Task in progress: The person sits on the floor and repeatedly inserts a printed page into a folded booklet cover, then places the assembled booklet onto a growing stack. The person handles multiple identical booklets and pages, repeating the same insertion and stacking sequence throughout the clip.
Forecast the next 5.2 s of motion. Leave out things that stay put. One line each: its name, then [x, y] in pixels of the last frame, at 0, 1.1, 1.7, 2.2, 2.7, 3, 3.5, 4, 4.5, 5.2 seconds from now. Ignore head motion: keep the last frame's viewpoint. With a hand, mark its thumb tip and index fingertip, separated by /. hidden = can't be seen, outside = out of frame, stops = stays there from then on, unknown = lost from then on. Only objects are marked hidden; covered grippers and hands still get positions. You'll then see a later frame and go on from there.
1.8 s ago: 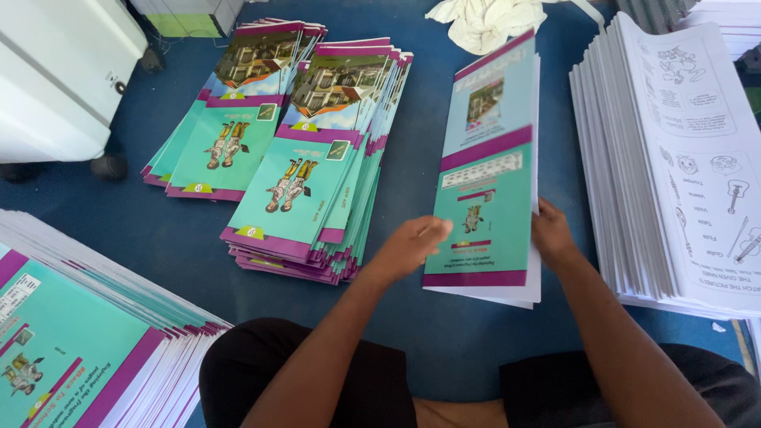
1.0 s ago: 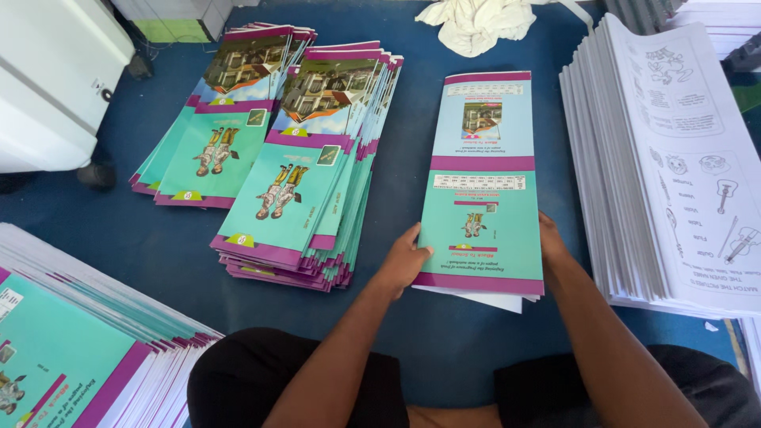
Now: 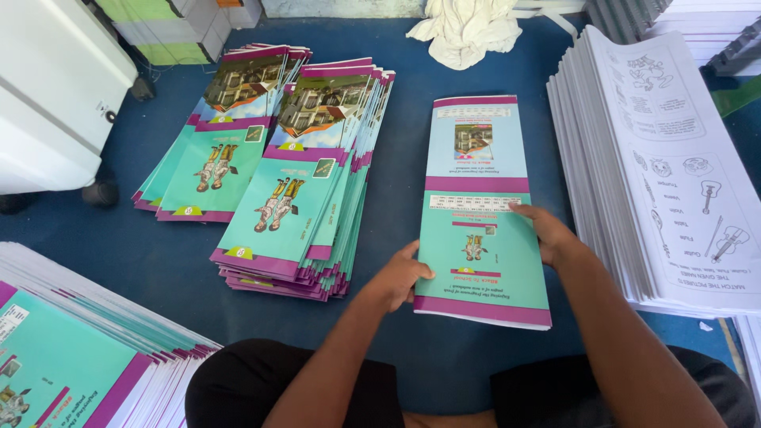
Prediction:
teal and purple booklet: [478, 200] [481, 131] [492, 106] [492, 113] [494, 114] [493, 114] [490, 113] [460, 90] [309, 58] outside
left hand: [433, 272]/[425, 244] [428, 150]/[429, 145] [440, 135]/[441, 122] [441, 147]/[439, 130] [441, 160]/[441, 142] [442, 154]/[440, 142] [443, 159]/[445, 150] [414, 137]/[416, 122] [253, 94]/[256, 78] outside
right hand: [512, 206]/[503, 214] [521, 176]/[517, 157] [536, 138]/[539, 109] [533, 135]/[543, 104] [524, 146]/[533, 119] [525, 143]/[535, 119] [520, 149]/[533, 112] [501, 193]/[496, 173] [418, 196]/[406, 171] [117, 281]/[96, 243]

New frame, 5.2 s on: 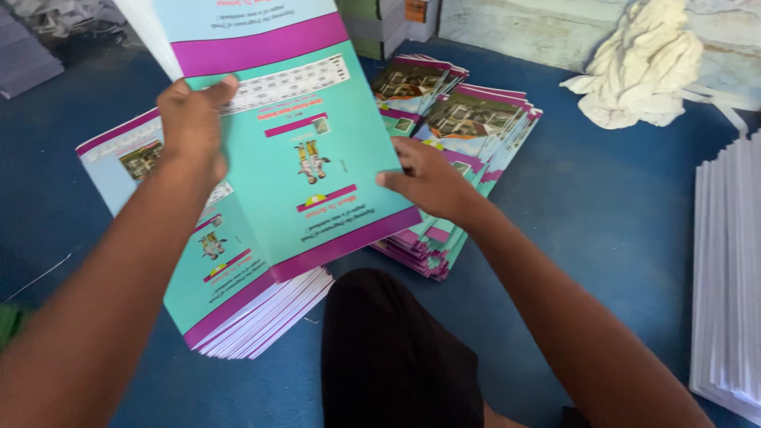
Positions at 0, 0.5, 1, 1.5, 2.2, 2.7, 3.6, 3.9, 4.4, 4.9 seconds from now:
teal and purple booklet: [271, 77] [173, 136] [169, 186] [185, 204] [186, 207] [199, 213] stops
left hand: [231, 77]/[228, 79] [132, 151]/[122, 148] [133, 198]/[128, 194] [151, 210]/[145, 208] [149, 216]/[136, 209] [159, 219]/[101, 205] [344, 146]/[337, 116] [416, 159]/[413, 136] [460, 212]/[451, 194] [452, 207]/[432, 180]
right hand: [379, 178]/[368, 150] [274, 211]/[278, 194] [257, 230]/[265, 214] [265, 233]/[271, 215] [261, 233]/[269, 211] [264, 216]/[283, 196] [415, 196]/[425, 193] [463, 210]/[472, 209] [522, 250]/[527, 251] [535, 267]/[541, 260]

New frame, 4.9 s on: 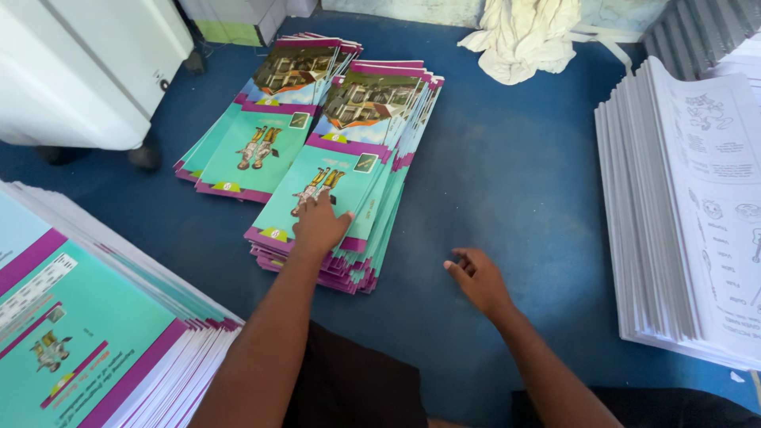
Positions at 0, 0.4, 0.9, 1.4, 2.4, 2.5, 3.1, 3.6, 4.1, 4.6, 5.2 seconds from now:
teal and purple booklet cover: [341, 152] [343, 152] [344, 154] [384, 132] [426, 168] [426, 168] [459, 177] [504, 186] stops
left hand: [352, 216]/[323, 189] [363, 220]/[335, 205] [362, 213]/[356, 211] [380, 185]/[375, 170] [395, 214]/[404, 219] [391, 218]/[399, 225] [424, 231]/[423, 225] [462, 262]/[452, 235] [475, 302]/[478, 283] [515, 310]/[513, 286] [510, 291]/[512, 282]
right hand: [448, 264]/[454, 253] [451, 263]/[454, 251] [452, 266]/[454, 252] [452, 265]/[454, 252] [506, 245]/[478, 252] [489, 252]/[475, 254] [515, 277]/[518, 261] [546, 283]/[551, 266] [552, 287]/[557, 271] [548, 284]/[550, 268] [565, 269]/[546, 267]

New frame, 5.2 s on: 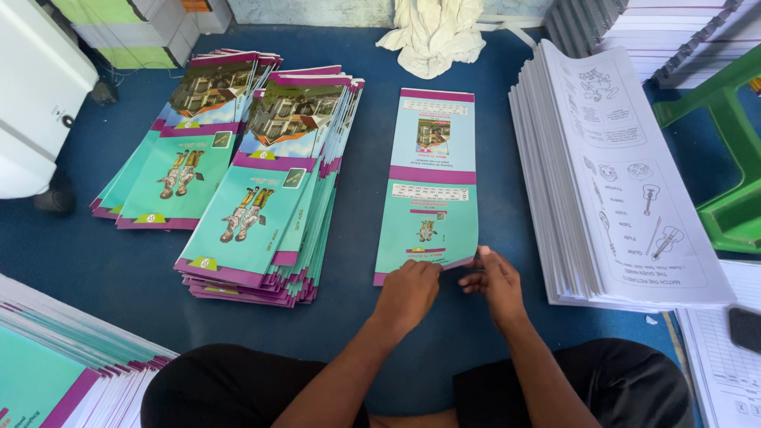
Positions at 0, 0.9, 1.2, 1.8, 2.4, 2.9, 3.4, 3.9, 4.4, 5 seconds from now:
teal and purple booklet cover: [432, 181] [435, 182] [438, 184] [426, 187] [405, 193] [410, 194] [414, 199] stops
left hand: [436, 280]/[438, 270] [435, 265]/[434, 255] [403, 247]/[406, 204] [383, 238]/[358, 210] [331, 249]/[320, 201] [327, 242]/[318, 213] [348, 247]/[341, 204] [358, 246]/[352, 201] [362, 242]/[356, 196] [364, 244]/[356, 198]
right hand: [484, 250]/[471, 250] [479, 258]/[472, 260] [479, 267]/[482, 260] [479, 265]/[481, 257] [487, 272]/[501, 255] [487, 281]/[507, 263] [471, 283]/[475, 266] [484, 243]/[493, 224] [576, 203]/[593, 192] [578, 214]/[592, 200]

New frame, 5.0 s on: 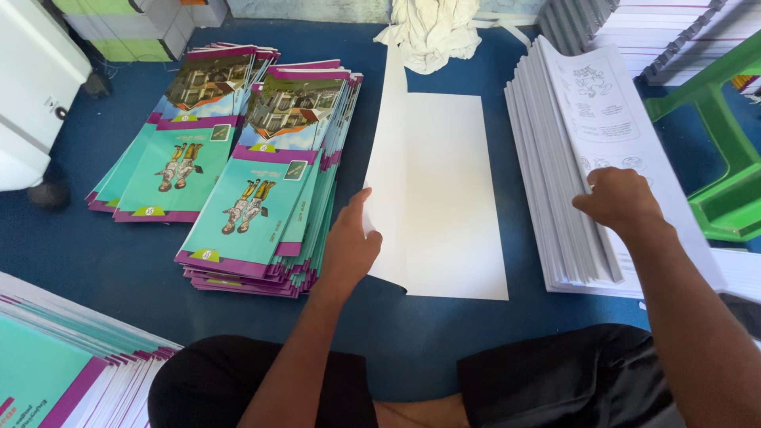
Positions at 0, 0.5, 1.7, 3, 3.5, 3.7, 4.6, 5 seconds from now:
teal and purple booklet cover: [426, 190] [428, 189] [424, 190] [403, 192] [398, 194] [395, 190] [415, 162] [440, 175]
folded white printed pages: [616, 164] [615, 167] [589, 171] [494, 177] [457, 180] [451, 179] [454, 189] [453, 302]
left hand: [371, 233]/[363, 188] [371, 233]/[363, 187] [369, 235]/[349, 186] [365, 231]/[360, 192] [380, 231]/[377, 189] [381, 230]/[380, 187] [421, 236]/[410, 199] [416, 238]/[409, 232]
right hand: [579, 204]/[592, 190] [586, 191]/[592, 190] [617, 199]/[631, 214] [527, 204]/[529, 191] [486, 204]/[483, 195] [482, 202]/[478, 192] [468, 208]/[466, 196] [474, 210]/[473, 202]

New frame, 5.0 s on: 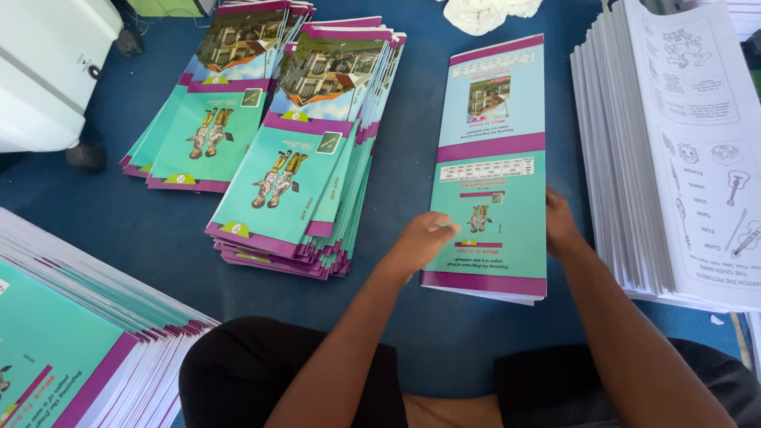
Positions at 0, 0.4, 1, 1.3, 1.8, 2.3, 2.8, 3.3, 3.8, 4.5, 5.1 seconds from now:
teal and purple booklet cover: [490, 158] [492, 160] [482, 167] [476, 168] [472, 171] [475, 186] [485, 149] [497, 110] [528, 93] [516, 113] [513, 109]
left hand: [459, 227]/[450, 219] [431, 233]/[425, 214] [429, 224]/[423, 204] [435, 230]/[418, 206] [432, 229]/[420, 205] [433, 238]/[424, 206] [430, 213]/[432, 208] [443, 121]/[443, 113] [457, 119]/[459, 101] [462, 146]/[459, 131] [460, 147]/[454, 131]
right hand: [524, 199]/[523, 190] [526, 199]/[523, 192] [518, 210]/[518, 208] [513, 205]/[511, 205] [531, 195]/[521, 204] [504, 212]/[499, 208] [516, 197]/[511, 185] [537, 180]/[534, 160] [564, 134]/[574, 101] [542, 158]/[552, 127] [538, 156]/[546, 128]

